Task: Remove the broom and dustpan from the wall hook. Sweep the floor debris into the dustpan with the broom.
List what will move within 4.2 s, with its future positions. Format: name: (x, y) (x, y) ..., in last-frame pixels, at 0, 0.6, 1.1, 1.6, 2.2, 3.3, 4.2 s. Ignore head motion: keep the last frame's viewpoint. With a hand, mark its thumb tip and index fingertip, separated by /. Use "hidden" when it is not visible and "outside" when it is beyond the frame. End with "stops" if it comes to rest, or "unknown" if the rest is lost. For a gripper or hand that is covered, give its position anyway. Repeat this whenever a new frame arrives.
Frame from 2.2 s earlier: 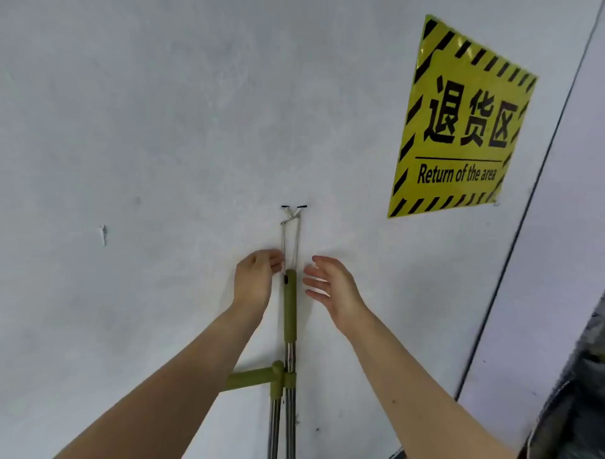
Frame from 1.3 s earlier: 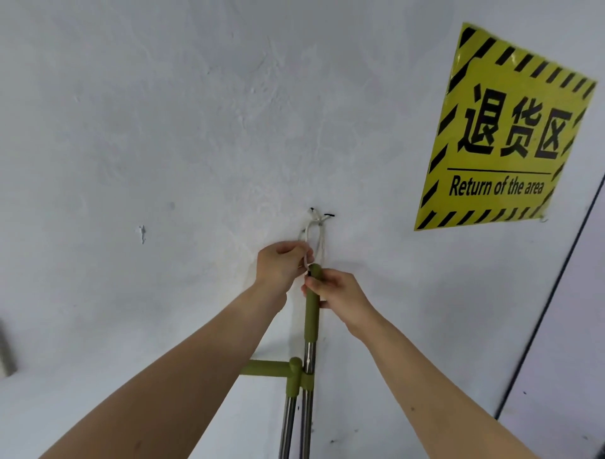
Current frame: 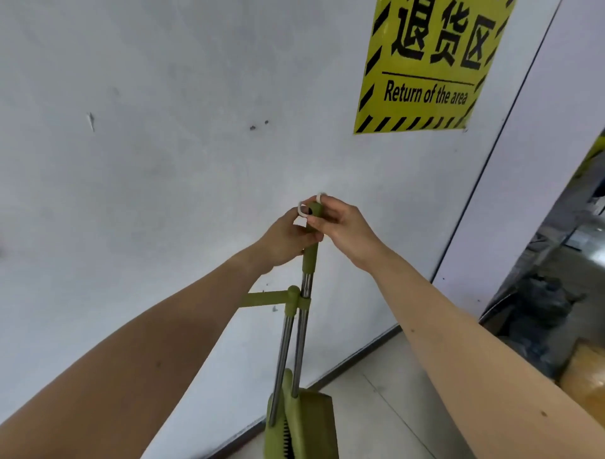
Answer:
green broom with metal pole: (302, 326) (321, 393) (315, 416) (326, 445) outside (331, 457) outside
green long-handled dustpan: (288, 397) outside outside outside outside outside outside
left hand: (321, 234)/(318, 215) (327, 296)/(334, 295) (315, 410)/(295, 381) outside outside outside/(292, 457) outside
right hand: (310, 218)/(303, 207) (318, 276)/(318, 268) (318, 321)/(319, 324) (320, 408)/(327, 416) (315, 421)/(327, 440) (346, 440)/(343, 428) outside

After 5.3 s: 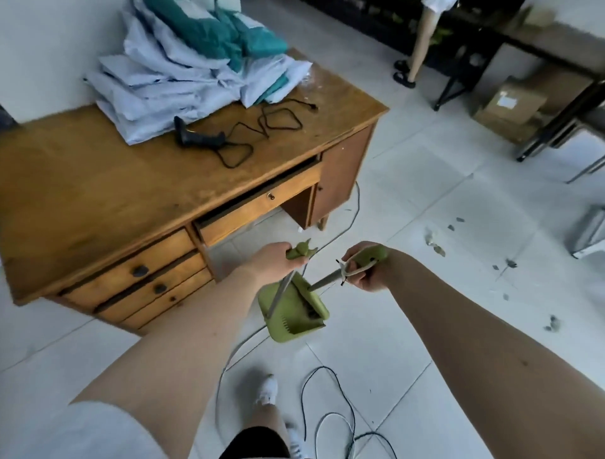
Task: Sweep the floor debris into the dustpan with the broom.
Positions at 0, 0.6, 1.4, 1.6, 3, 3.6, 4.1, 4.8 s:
green broom with metal pole: (327, 280) (435, 265) (527, 255) (526, 250) (570, 202) (534, 182) (520, 201) (519, 237)
green long-handled dustpan: (288, 308) (348, 304) (400, 299) (403, 295) stops
cardboard and plastic scraps: (473, 254) (473, 254) (473, 254) (473, 254) (473, 254) (473, 254) (489, 242) (509, 260)
left hand: (309, 258)/(292, 267) (387, 244)/(374, 246) (456, 248)/(441, 246) (445, 252)/(436, 251) (512, 196)/(522, 198) (501, 171)/(504, 174) (497, 171)/(500, 173) (515, 212)/(522, 214)
right hand: (347, 263)/(351, 260) (459, 263)/(463, 265) (545, 256)/(553, 256) (546, 252)/(552, 251) (572, 214)/(581, 212) (535, 189)/(535, 193) (521, 210)/(514, 214) (523, 249)/(520, 258)

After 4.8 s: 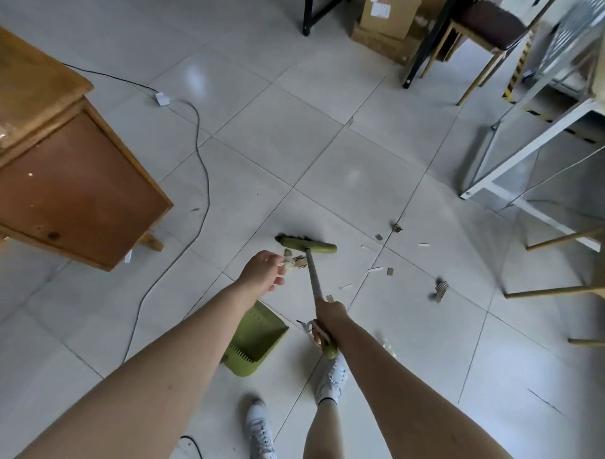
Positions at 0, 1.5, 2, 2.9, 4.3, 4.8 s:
green broom with metal pole: (314, 277) (436, 245) (410, 325) (516, 283) (441, 351) (434, 400)
cardboard and plastic scraps: (350, 270) (387, 263) (372, 296) (432, 283) (378, 320) (370, 325)
left hand: (279, 257)/(286, 261) (381, 234)/(383, 237) (363, 303)/(368, 303) (412, 284)/(413, 286) (322, 307)/(328, 312) (316, 328)/(322, 331)
right hand: (316, 299)/(313, 315) (441, 272)/(438, 281) (420, 363)/(417, 372) (513, 307)/(505, 308) (444, 386)/(432, 383) (436, 430)/(425, 424)

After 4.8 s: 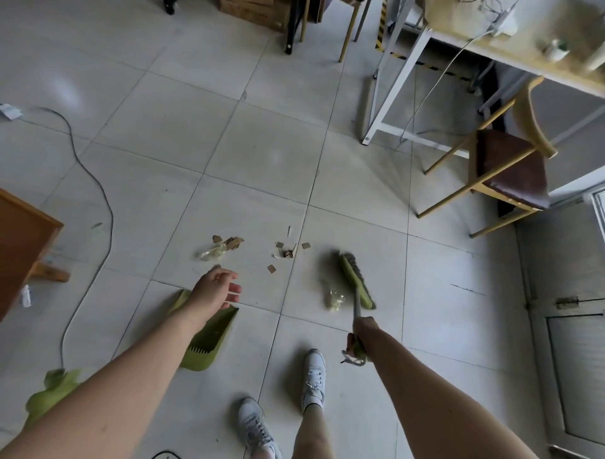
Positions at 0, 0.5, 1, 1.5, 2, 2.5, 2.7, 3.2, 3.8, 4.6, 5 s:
green broom with metal pole: (357, 303) (291, 272) (327, 282) (281, 305) (264, 260) (272, 200) (240, 202) (239, 247) (280, 217) (295, 246) (325, 262)
cardboard and plastic scraps: (279, 256) (241, 254) (256, 266) (244, 264) (241, 244) (238, 232) (238, 232) (242, 228) (254, 234) (256, 245) (254, 265)
left hand: (228, 274)/(237, 277) (198, 274)/(209, 274) (201, 265)/(212, 269) (189, 279)/(202, 281) (199, 243)/(207, 247) (168, 234)/(180, 234) (153, 252)/(167, 247) (151, 266)/(162, 260) (176, 254)/(186, 249) (188, 252)/(200, 248) (174, 266)/(188, 263)
right hand: (363, 326)/(355, 325) (287, 291)/(279, 294) (335, 278)/(326, 288) (290, 285)/(280, 280) (271, 234)/(264, 232) (266, 222)/(268, 221) (269, 222)/(266, 224) (283, 254)/(273, 252) (323, 236)/(319, 241) (320, 269)/(317, 278) (332, 284)/(330, 294)

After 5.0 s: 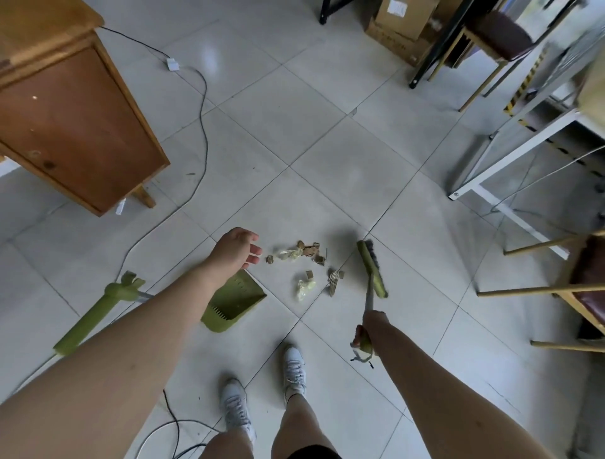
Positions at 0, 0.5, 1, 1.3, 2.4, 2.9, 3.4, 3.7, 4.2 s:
green broom with metal pole: (370, 293) (299, 283) (287, 271) (307, 255) (336, 221) (283, 235) (277, 241) (259, 254) (226, 282)
green long-handled dustpan: (232, 301) (232, 301) (232, 301) (232, 301) (232, 301) (232, 301) (232, 301) (232, 301) (125, 322)
cardboard and plastic scraps: (308, 265) (278, 271) (270, 255) (275, 245) (302, 227) (271, 255) (276, 263) stops
left hand: (246, 235)/(257, 238) (227, 242)/(237, 245) (206, 247)/(217, 249) (219, 231)/(232, 234) (238, 212)/(249, 214) (210, 213)/(220, 214) (151, 216)/(161, 218) (101, 243)/(113, 250) (104, 314)/(95, 302)
right hand: (367, 316)/(361, 324) (285, 294)/(281, 300) (297, 253)/(296, 243) (336, 252)/(347, 247) (313, 231)/(317, 229) (278, 251)/(272, 249) (287, 256)/(276, 258) (279, 273)/(267, 275) (243, 305)/(232, 302)

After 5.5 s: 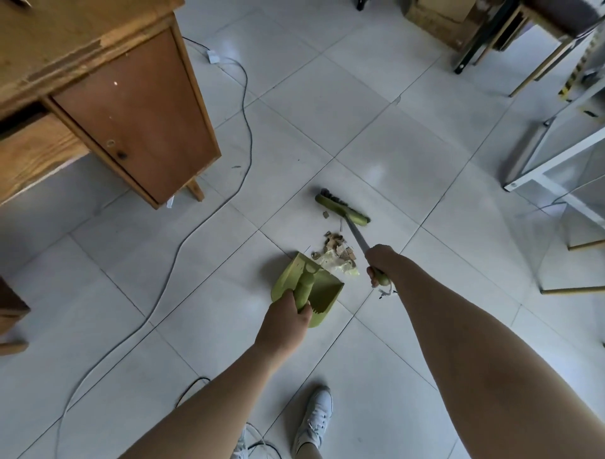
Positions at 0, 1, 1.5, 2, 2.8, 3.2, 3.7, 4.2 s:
green broom with metal pole: (358, 237) (397, 275) (361, 295) (319, 294) (300, 319) (290, 345) (311, 338) (305, 330)
green long-handled dustpan: (306, 289) (300, 297) (289, 300) (285, 301) (282, 297) (283, 298) (287, 300) (278, 306)
cardboard and plastic scraps: (336, 254) (336, 254) (333, 258) (308, 257) (297, 279) (291, 299) (289, 302) (281, 304)
left hand: (307, 300)/(299, 307) (306, 327)/(297, 333) (283, 331)/(276, 338) (260, 330)/(253, 337) (253, 331)/(248, 334) (253, 334)/(250, 336) (248, 339)/(244, 342) (235, 346)/(229, 349)
right hand: (377, 261)/(370, 265) (411, 311)/(399, 314) (370, 322)/(359, 324) (323, 326)/(319, 325) (316, 353)/(310, 379) (308, 376)/(303, 396) (338, 346)/(331, 354) (325, 356)/(318, 362)

